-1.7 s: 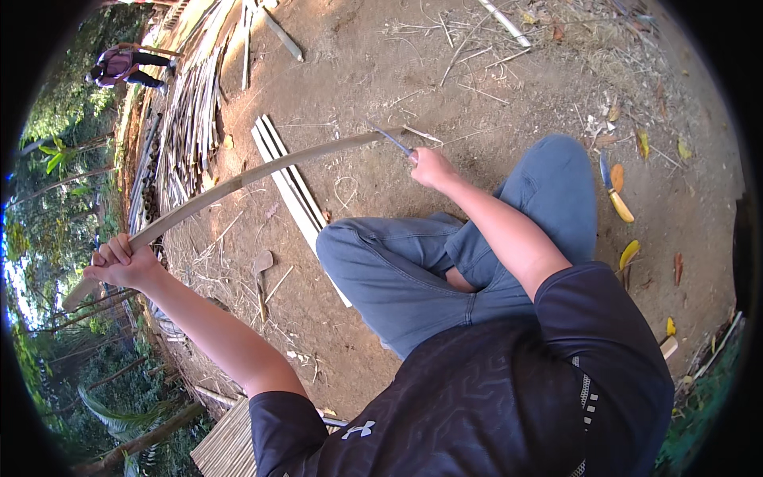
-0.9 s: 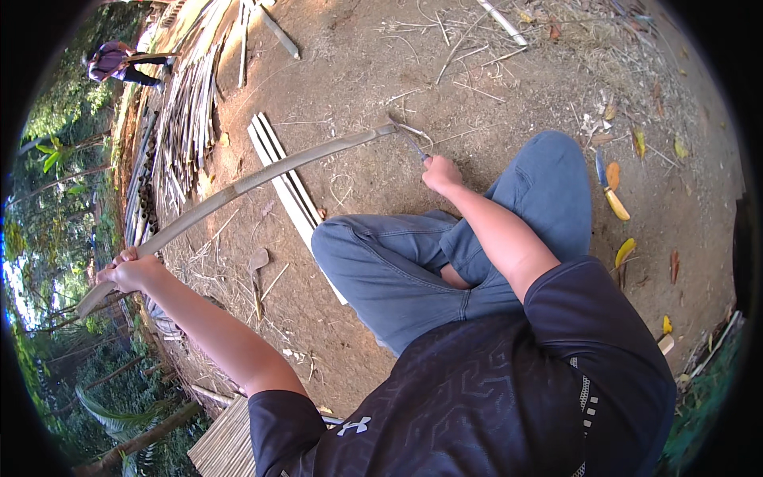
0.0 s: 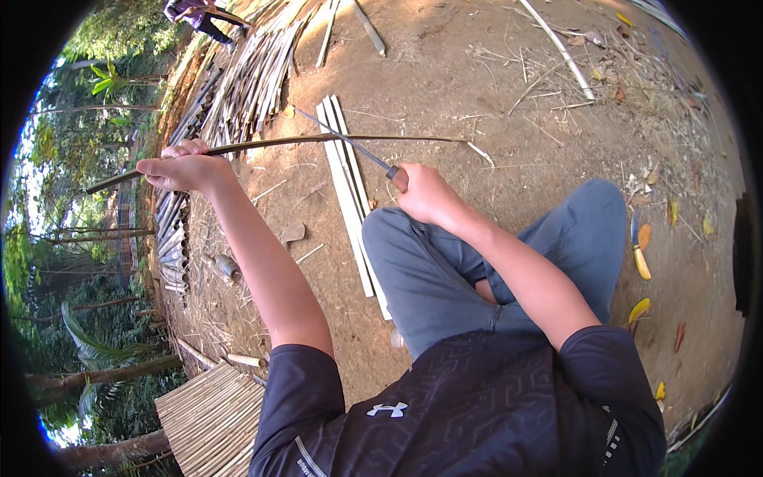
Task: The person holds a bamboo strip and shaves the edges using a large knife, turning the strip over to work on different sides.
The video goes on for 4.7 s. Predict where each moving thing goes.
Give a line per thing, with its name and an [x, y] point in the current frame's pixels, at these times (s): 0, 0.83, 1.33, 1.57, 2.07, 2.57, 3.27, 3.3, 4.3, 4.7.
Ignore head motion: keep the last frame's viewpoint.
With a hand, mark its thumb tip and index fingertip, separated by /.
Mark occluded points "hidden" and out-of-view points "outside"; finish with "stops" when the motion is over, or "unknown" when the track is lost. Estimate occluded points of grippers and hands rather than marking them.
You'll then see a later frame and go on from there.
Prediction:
bamboo strip with dark skin: [324, 137] [319, 141] [331, 140] [330, 139] [333, 139] [327, 134] [302, 145] [302, 145] [304, 147] [303, 141]
large knife with brown wooden handle: [372, 157] [352, 158] [352, 155] [346, 158] [378, 159] [425, 150] [406, 164] [407, 164] [436, 163] [452, 160]
left hand: [138, 169]/[160, 160] [134, 182]/[167, 163] [133, 186]/[166, 160] [131, 189]/[165, 157] [129, 185]/[165, 155] [133, 175]/[167, 148] [139, 187]/[164, 163] [139, 187]/[164, 164] [139, 193]/[165, 168] [137, 186]/[164, 161]
right hand: [406, 190]/[406, 187] [396, 191]/[396, 185] [399, 195]/[395, 184] [400, 198]/[397, 186] [416, 192]/[417, 188] [439, 180]/[440, 178] [436, 189]/[437, 187] [436, 188]/[438, 186] [453, 186]/[457, 184] [462, 186]/[463, 182]

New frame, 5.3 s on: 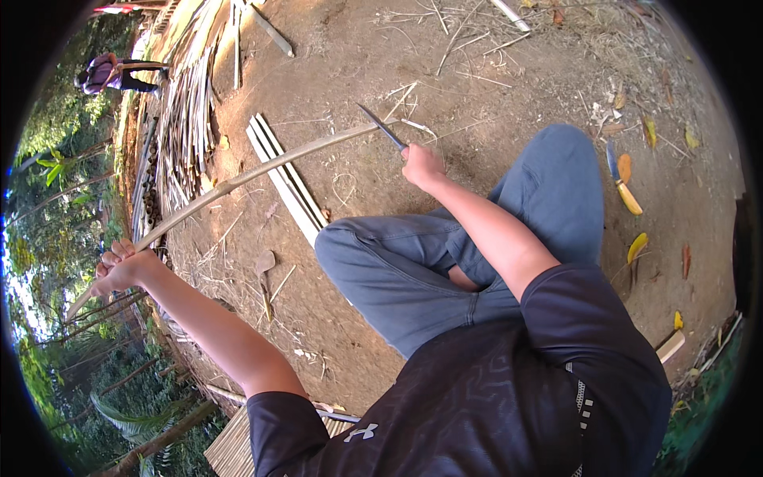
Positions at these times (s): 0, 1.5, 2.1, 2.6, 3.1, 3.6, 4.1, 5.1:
bamboo strip with dark skin: [223, 188] [227, 189] [226, 172] [217, 181] [220, 179] [203, 189] [213, 195] [220, 195]
large knife with brown wooden handle: [392, 136] [427, 151] [326, 158] [334, 145] [334, 145] [378, 128] [362, 142] [382, 141]
left hand: [93, 301]/[106, 268] [94, 303]/[106, 269] [75, 257]/[85, 250] [78, 270]/[89, 261] [83, 272]/[94, 259] [89, 264]/[96, 269] [97, 272]/[104, 274] [104, 277]/[109, 279]
right hand: [409, 163]/[410, 155] [433, 168]/[440, 171] [361, 180]/[366, 179] [356, 174]/[358, 167] [370, 170]/[371, 164] [389, 158]/[391, 154] [390, 163]/[392, 160] [404, 162]/[406, 160]

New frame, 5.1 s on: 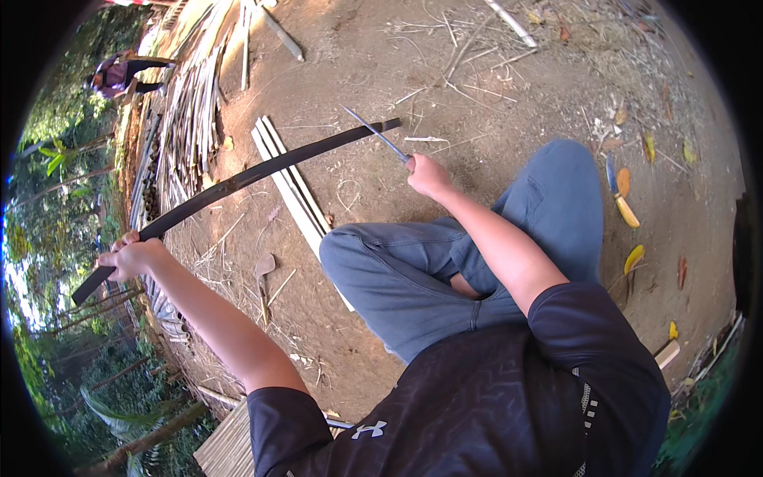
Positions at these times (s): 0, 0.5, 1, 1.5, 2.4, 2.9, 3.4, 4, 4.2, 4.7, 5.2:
bamboo strip with dark skin: [228, 186] [245, 180] [248, 189] [247, 193] [240, 186] [240, 190] [235, 191] [235, 179] [236, 184] [209, 202] [260, 161]
large knife with brown wooden handle: [392, 145] [282, 180] [262, 201] [283, 195] [348, 161] [324, 168] [383, 142] [455, 131] [462, 129] [458, 125] [404, 118]
left hand: [103, 259]/[107, 263] [93, 270]/[101, 258] [109, 278]/[111, 278] [114, 283]/[115, 280] [103, 274]/[106, 270] [108, 279]/[112, 276] [104, 277]/[109, 276] [88, 245]/[86, 231] [81, 232]/[66, 245] [46, 249]/[56, 247] [92, 250]/[112, 256]
right hand: [413, 167]/[414, 166] [330, 210]/[325, 203] [314, 224]/[311, 217] [333, 214]/[332, 208] [371, 194]/[369, 185] [362, 191]/[363, 185] [407, 168]/[409, 161] [464, 154]/[465, 163] [468, 158]/[468, 162] [465, 150]/[467, 160] [426, 165]/[436, 159]

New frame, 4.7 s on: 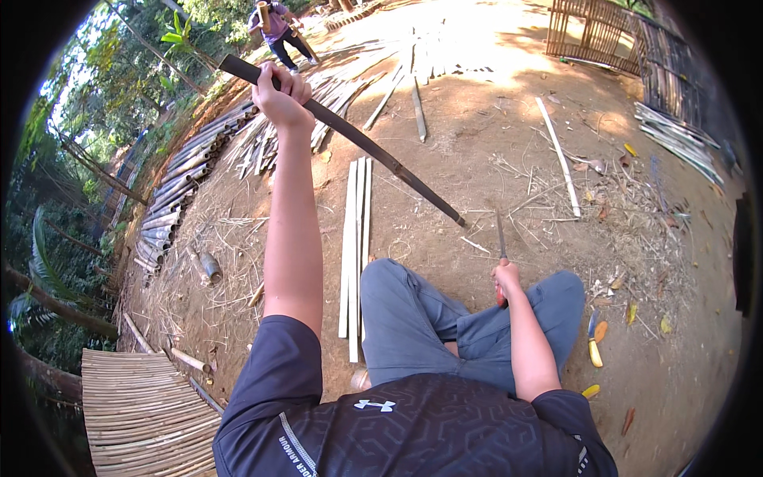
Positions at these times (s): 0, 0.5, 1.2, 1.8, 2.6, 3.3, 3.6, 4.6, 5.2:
bamboo strip with dark skin: [392, 165] [428, 171] [408, 203] [410, 208] [406, 207] [414, 202] [415, 202] [409, 202] [401, 209]
large knife with brown wooden handle: [502, 244] [483, 213] [423, 217] [427, 218] [443, 230] [425, 223] [428, 213] [434, 232] [443, 237]
left hand: [266, 63]/[277, 73] [284, 108]/[295, 127] [265, 199]/[280, 213] [263, 213]/[277, 221] [258, 215]/[273, 226] [263, 200]/[279, 211] [265, 197]/[279, 207] [259, 199]/[272, 211] [257, 213]/[270, 226]
right hand: [497, 264]/[495, 271] [480, 247]/[487, 247] [440, 249]/[442, 246] [440, 244]/[444, 245] [470, 251]/[469, 243] [438, 251]/[441, 248] [439, 245]/[441, 240] [443, 263]/[446, 258] [456, 262]/[459, 260]

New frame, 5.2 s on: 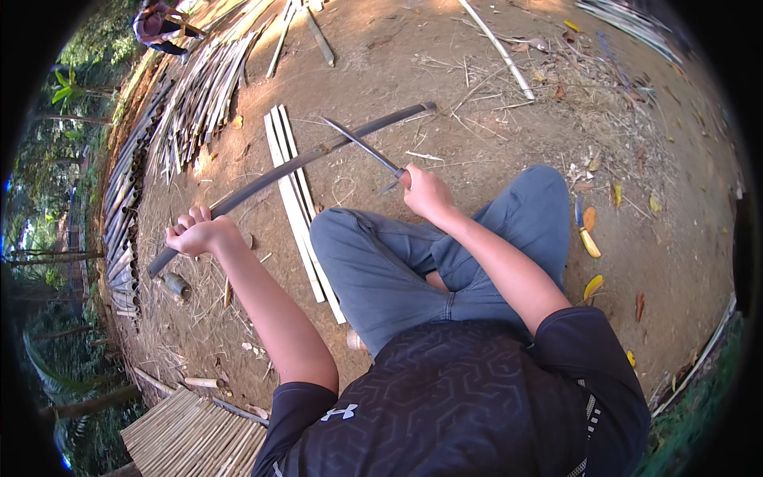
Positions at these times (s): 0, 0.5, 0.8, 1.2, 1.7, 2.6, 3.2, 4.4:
bamboo strip with dark skin: [322, 150] [313, 143] [301, 146] [297, 142] [297, 140] [298, 133] [300, 121] [312, 112]
large knife with brown wooden handle: [384, 161] [426, 122] [421, 120] [435, 115] [420, 123] [448, 119] [444, 105] [449, 130]
left hand: [169, 232]/[186, 238] [160, 218]/[176, 220] [156, 211]/[165, 208] [154, 199]/[163, 194] [147, 195]/[159, 193] [146, 187]/[155, 183] [140, 159]/[153, 169] [144, 159]/[157, 166]
right hand: [408, 185]/[411, 182] [439, 141]/[443, 145] [435, 146]/[437, 143] [443, 146]/[445, 137] [438, 145]/[439, 143] [449, 145]/[451, 142] [450, 131]/[450, 130] [448, 153]/[449, 152]

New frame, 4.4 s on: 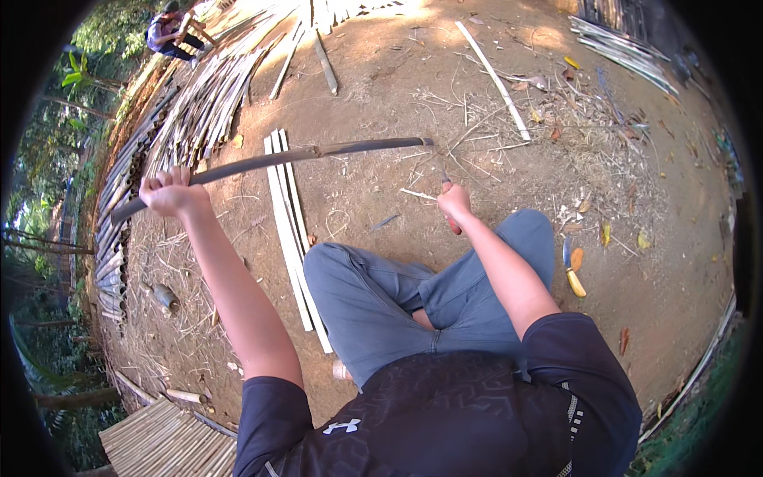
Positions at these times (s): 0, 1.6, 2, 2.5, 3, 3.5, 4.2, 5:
bamboo strip with dark skin: [312, 151] outside [429, 90] [360, 172] [377, 170] [369, 175] [372, 175] [376, 173]
large knife with brown wooden handle: [444, 174] [412, 262] [412, 262] [412, 262] [426, 247] [413, 194] [381, 202] [363, 211]
left hand: [145, 182]/[158, 191] [385, 183]/[381, 181] [338, 191]/[325, 175] [258, 188]/[278, 202] [270, 182]/[292, 197] [273, 185]/[298, 200] [273, 203]/[293, 214] [271, 211]/[289, 221]
right hand: [441, 194]/[442, 192] outside [417, 91]/[418, 98] [399, 211]/[413, 204] [431, 263]/[436, 265] [432, 211]/[445, 217] [421, 215]/[428, 214] [421, 215]/[424, 215]

